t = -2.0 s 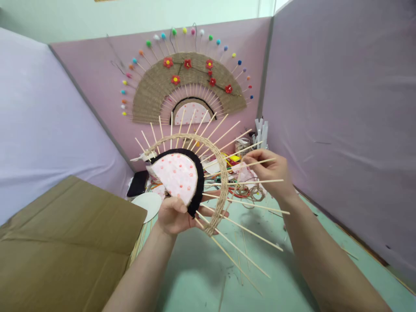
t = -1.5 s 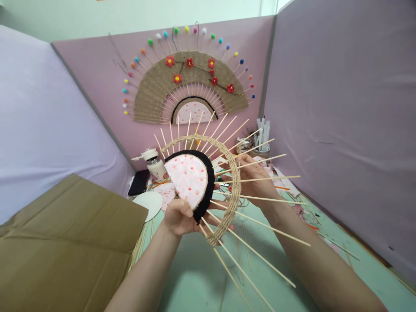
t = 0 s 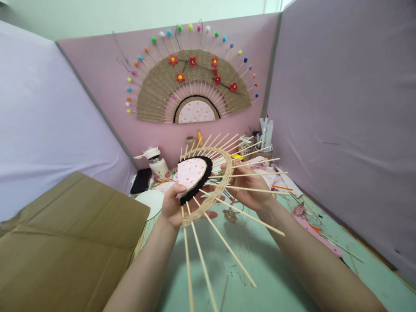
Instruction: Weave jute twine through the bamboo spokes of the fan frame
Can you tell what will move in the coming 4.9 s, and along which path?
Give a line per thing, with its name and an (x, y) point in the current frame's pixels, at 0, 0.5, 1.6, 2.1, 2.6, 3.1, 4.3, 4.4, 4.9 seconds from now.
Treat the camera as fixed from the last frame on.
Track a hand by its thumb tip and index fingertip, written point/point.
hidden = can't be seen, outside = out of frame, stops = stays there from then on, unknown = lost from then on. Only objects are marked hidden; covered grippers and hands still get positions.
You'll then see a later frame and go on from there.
bamboo-spoke fan frame with pink dotted center: (202, 174) (200, 170) (182, 163) (191, 165) (194, 170) (186, 167) (189, 170) (195, 173) (209, 179)
jute twine strand: (231, 210) (233, 202) (250, 183) (246, 185) (241, 185) (245, 184) (243, 184) (242, 183) (237, 196)
left hand: (186, 189)/(211, 175) (189, 202)/(212, 171) (183, 199)/(199, 169) (177, 207)/(203, 173) (163, 203)/(207, 191) (149, 186)/(194, 171) (153, 194)/(200, 179) (160, 201)/(211, 186) (184, 207)/(217, 190)
right hand: (234, 164)/(232, 164) (233, 163)/(234, 166) (252, 158)/(254, 155) (239, 161)/(244, 159) (236, 162)/(241, 159) (237, 167)/(240, 164) (241, 160)/(240, 159) (239, 161)/(236, 164) (228, 164)/(229, 162)

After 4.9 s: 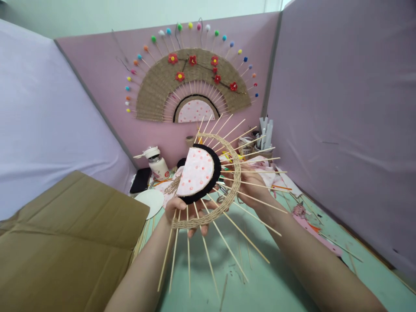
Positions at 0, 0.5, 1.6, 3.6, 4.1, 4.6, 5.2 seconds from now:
bamboo-spoke fan frame with pink dotted center: (209, 179) (203, 177) (191, 172) hidden hidden (188, 194) (201, 179)
jute twine strand: (237, 196) (234, 194) (255, 175) (260, 187) (252, 195) (248, 208) (238, 203)
left hand: (184, 206)/(217, 189) (179, 207)/(208, 189) (169, 204)/(194, 195) unknown
right hand: (228, 163)/(229, 161) (232, 161)/(233, 163) (257, 153)/(262, 148) (271, 157)/(270, 156) (278, 156)/(283, 152) (241, 192)/(229, 173) (242, 173)/(244, 177)

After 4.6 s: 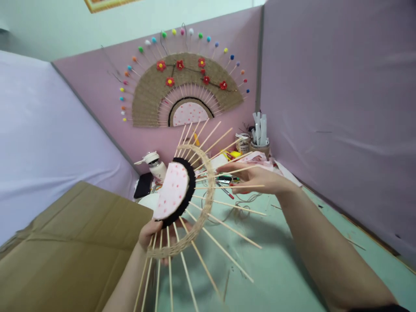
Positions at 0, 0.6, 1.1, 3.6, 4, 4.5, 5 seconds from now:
bamboo-spoke fan frame with pink dotted center: (183, 195) (196, 179) (190, 182) (208, 219) (200, 220) (197, 223) (204, 226)
jute twine strand: (239, 205) (230, 200) (229, 196) hidden (228, 187) (238, 187) (238, 195)
left hand: (166, 221)/(186, 215) (171, 201)/(194, 195) (166, 200)/(185, 194) (199, 186)/(198, 189) (196, 188)/(195, 186) (196, 189)/(195, 186) (200, 193)/(201, 189)
right hand: (232, 190)/(220, 171) (232, 171)/(236, 174) (231, 164)/(239, 169) unknown

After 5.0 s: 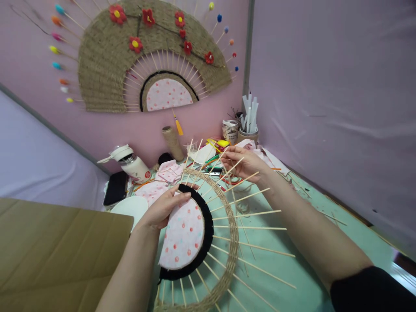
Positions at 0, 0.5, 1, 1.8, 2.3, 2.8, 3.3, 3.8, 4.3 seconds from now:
bamboo-spoke fan frame with pink dotted center: (201, 234) (206, 235) (203, 239) (208, 259) (209, 259) (209, 260) (212, 263) (218, 257) (221, 259)
jute twine strand: (237, 191) (240, 204) (239, 208) (239, 207) (240, 204) (234, 191) (218, 179) (209, 178) (212, 175)
left hand: (192, 194)/(192, 189) (196, 197)/(199, 189) (186, 186)/(195, 181) (194, 199)/(212, 182) (194, 201)/(210, 177) (194, 203)/(211, 176) (197, 203)/(214, 179) (200, 187)/(210, 176) (204, 189)/(215, 185)
right hand: (225, 154)/(227, 150) (210, 168)/(211, 163) (205, 172)/(207, 168) (204, 174)/(206, 170) (214, 165)/(215, 160) (228, 151)/(228, 146) (212, 164)/(211, 157) (205, 176)/(202, 168) (213, 162)/(213, 154)

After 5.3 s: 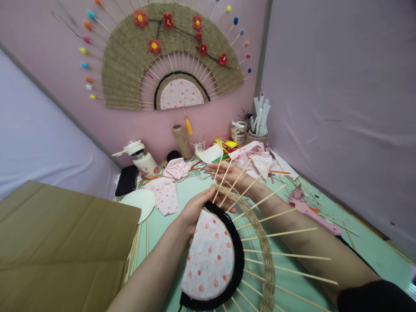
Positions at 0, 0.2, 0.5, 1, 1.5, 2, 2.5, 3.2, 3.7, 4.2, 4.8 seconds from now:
bamboo-spoke fan frame with pink dotted center: (230, 259) (229, 260) (227, 261) (216, 252) (214, 245) (222, 254) (229, 262) (218, 253) (212, 248) (207, 251) (203, 253)
jute twine strand: (216, 179) (212, 183) (213, 183) (220, 181) (223, 183) (226, 179) (227, 177) (227, 176) (226, 183) (225, 191) (232, 194)
left hand: (217, 188)/(227, 190) (218, 189)/(226, 194) (217, 186)/(223, 197) (203, 179)/(205, 191) (200, 176)/(199, 178) (209, 181)/(207, 186) (217, 186)/(214, 191) (207, 179)/(206, 184) (194, 172)/(198, 175) (193, 173)/(202, 178) (197, 183)/(201, 181)
right hand: (214, 176)/(210, 166) (212, 192)/(201, 184) (210, 188)/(209, 183) (218, 180)/(220, 182) (222, 182)/(221, 183) (227, 163)/(230, 168) (230, 159)/(229, 161) (233, 157)/(229, 161) (236, 156)/(225, 172) (233, 164)/(223, 193) (227, 180)/(222, 185)

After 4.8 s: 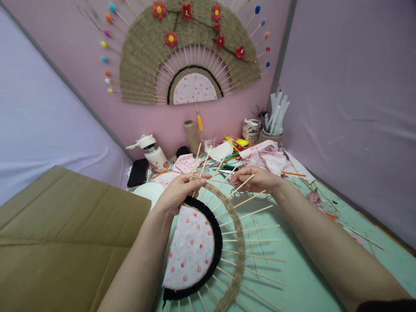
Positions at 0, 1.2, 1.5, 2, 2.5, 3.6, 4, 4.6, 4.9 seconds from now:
bamboo-spoke fan frame with pink dotted center: (210, 248) (210, 243) (210, 242) (208, 246) (205, 244) (200, 236) (199, 226) (205, 225) (205, 225)
jute twine strand: (242, 192) (251, 188) (251, 194) (247, 199) (247, 196) (251, 190) (250, 195) (252, 193) (254, 189)
left hand: (207, 178)/(210, 177) (195, 171)/(200, 166) (193, 172)/(201, 164) (191, 172)/(204, 164) (186, 168)/(199, 165) (168, 162)/(179, 156) (157, 159)/(167, 150) (162, 164)/(177, 151) (164, 164)/(175, 151)
right hand: (238, 178)/(232, 183) (251, 153)/(238, 167) (248, 167)/(234, 187) (252, 172)/(231, 198) (260, 165)/(231, 187) (243, 156)/(234, 170) (234, 182)/(225, 182) (238, 181)/(232, 180) (243, 177)/(239, 177)

